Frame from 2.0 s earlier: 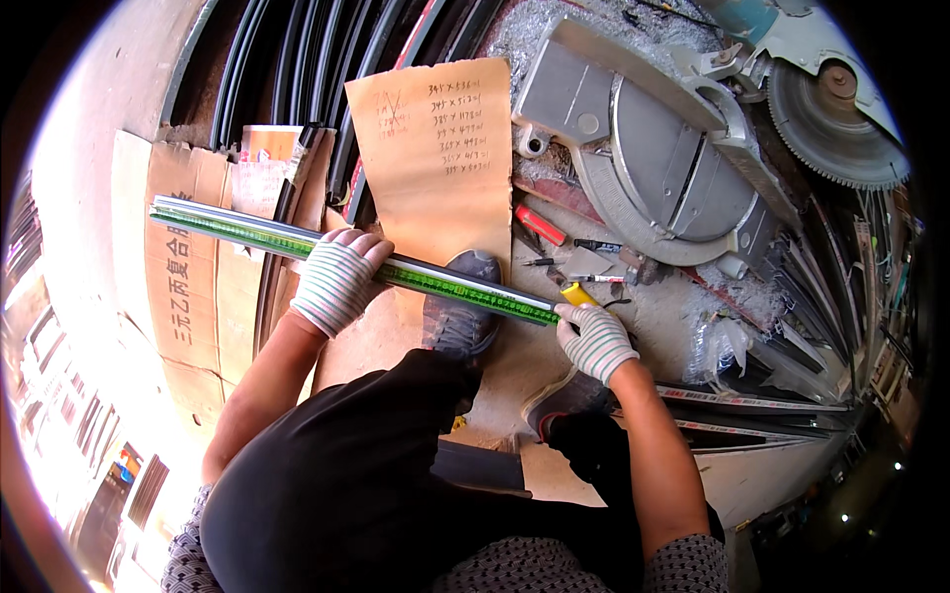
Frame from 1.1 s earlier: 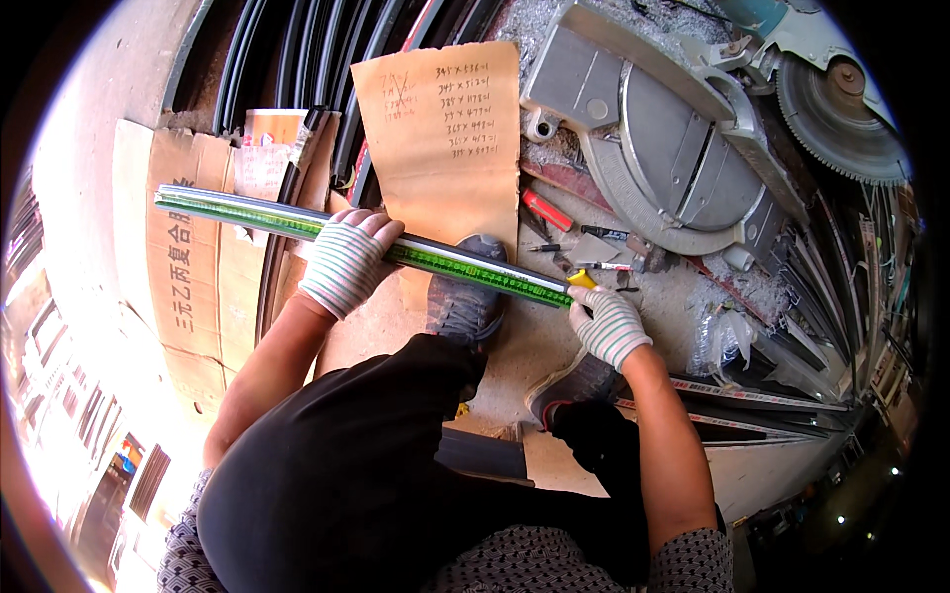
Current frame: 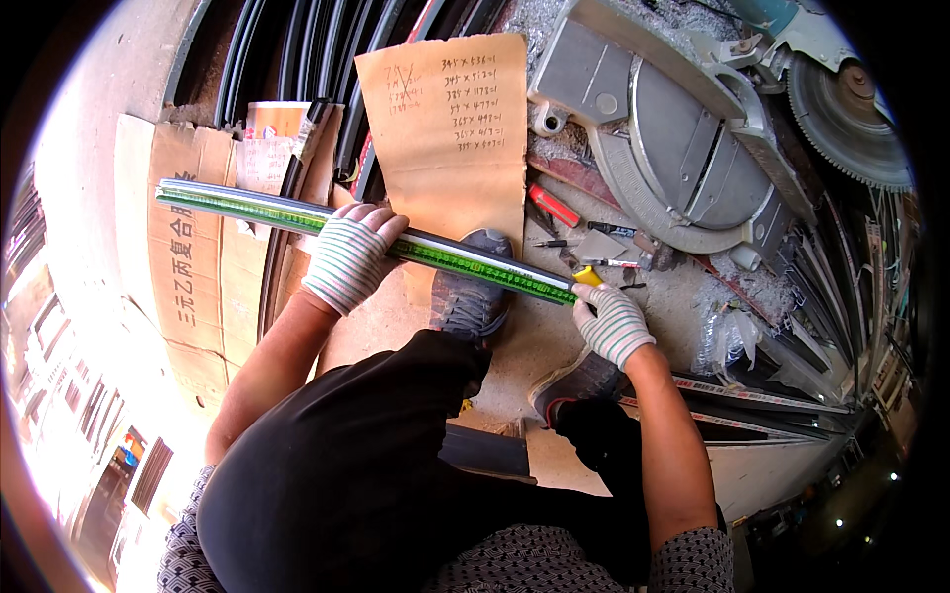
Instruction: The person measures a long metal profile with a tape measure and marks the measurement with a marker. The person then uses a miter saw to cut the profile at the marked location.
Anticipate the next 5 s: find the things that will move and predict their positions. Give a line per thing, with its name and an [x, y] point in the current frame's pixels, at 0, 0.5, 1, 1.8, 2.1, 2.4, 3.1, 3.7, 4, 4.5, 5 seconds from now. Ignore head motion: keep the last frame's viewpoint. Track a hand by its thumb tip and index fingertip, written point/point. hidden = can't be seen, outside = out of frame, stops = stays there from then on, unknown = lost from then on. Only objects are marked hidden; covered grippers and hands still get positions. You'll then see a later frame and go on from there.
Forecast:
long dark metal profile: [384, 231] [384, 232] [385, 228] [375, 219] [380, 218] [378, 208] [366, 214] stops
green tape measure: [390, 248] [390, 248] [391, 246] [377, 234] [381, 232] [381, 224] [368, 229] stops
left hand: [397, 260]/[404, 220] [397, 261]/[404, 221] [398, 259]/[405, 219] [451, 320]/[453, 307] [498, 342]/[489, 335] [517, 324]/[510, 321] [510, 314]/[506, 311] stops
right hand: [580, 302]/[576, 292] [579, 304]/[576, 294] [579, 303]/[576, 293] [580, 300]/[577, 291] [584, 295]/[583, 288] [588, 284]/[584, 274] [574, 285]/[570, 274] stops

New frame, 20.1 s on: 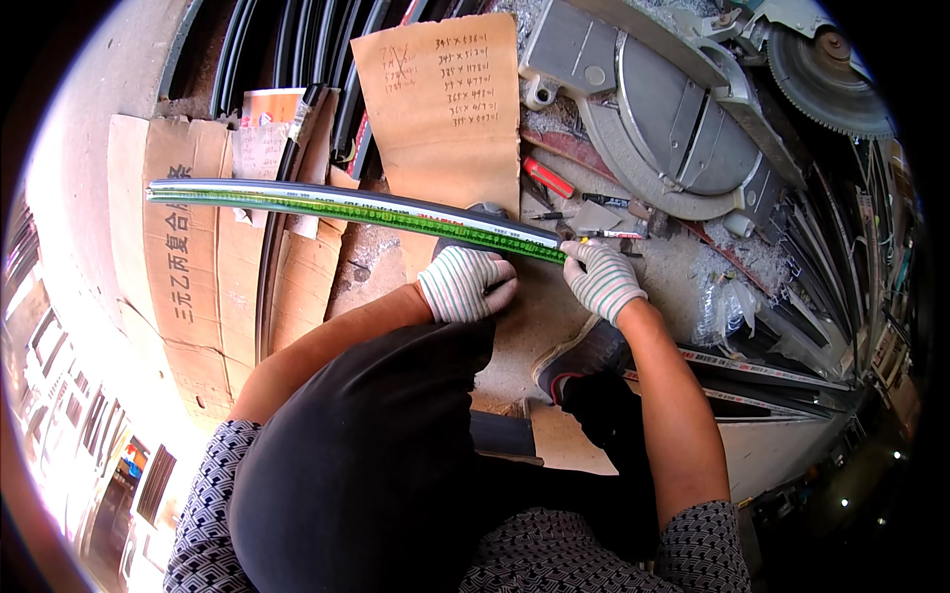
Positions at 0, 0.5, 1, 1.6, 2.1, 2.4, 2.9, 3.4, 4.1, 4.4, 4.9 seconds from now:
left hand: [510, 286]/[505, 283] [511, 287]/[505, 283] [510, 286]/[506, 283] [511, 287]/[505, 283] [509, 287]/[505, 283] [510, 288]/[506, 285] [510, 289]/[506, 285] [492, 286]/[494, 278] [425, 241]/[435, 198] [415, 233]/[423, 197] [411, 235]/[418, 196]

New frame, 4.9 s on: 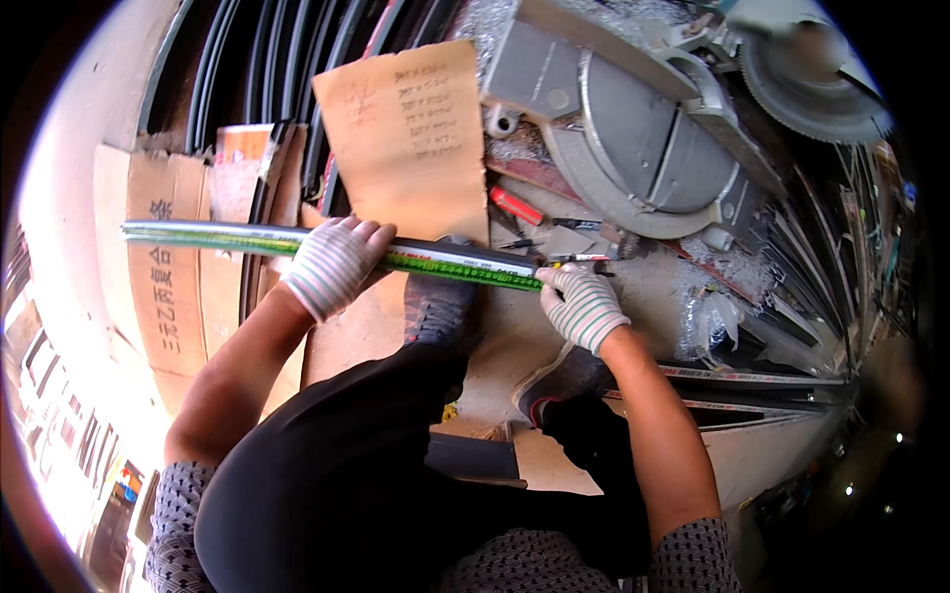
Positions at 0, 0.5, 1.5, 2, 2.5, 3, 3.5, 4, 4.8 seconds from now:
long dark metal profile: [335, 242] [384, 151] [432, 79] [458, 59] [452, 58] [457, 67] [469, 71] [474, 67] [461, 62]
green tape measure: [341, 254] [388, 169] [436, 94] [465, 64] [458, 66] [459, 86] [469, 83] [475, 81] [465, 73]
left hand: [383, 270]/[387, 230] [421, 198]/[435, 154] [494, 129]/[508, 97] [536, 117]/[547, 89] [538, 125]/[546, 91] [532, 127]/[551, 86] [518, 113]/[549, 74] [519, 113]/[546, 71] [501, 105]/[526, 62]
right hand: [548, 286]/[542, 279] [609, 270]/[602, 259] [667, 227]/[663, 211] [693, 209]/[689, 195] [693, 205]/[689, 193] [685, 208]/[682, 196] [682, 198]/[674, 186] [687, 184]/[678, 173] [679, 172]/[676, 163]

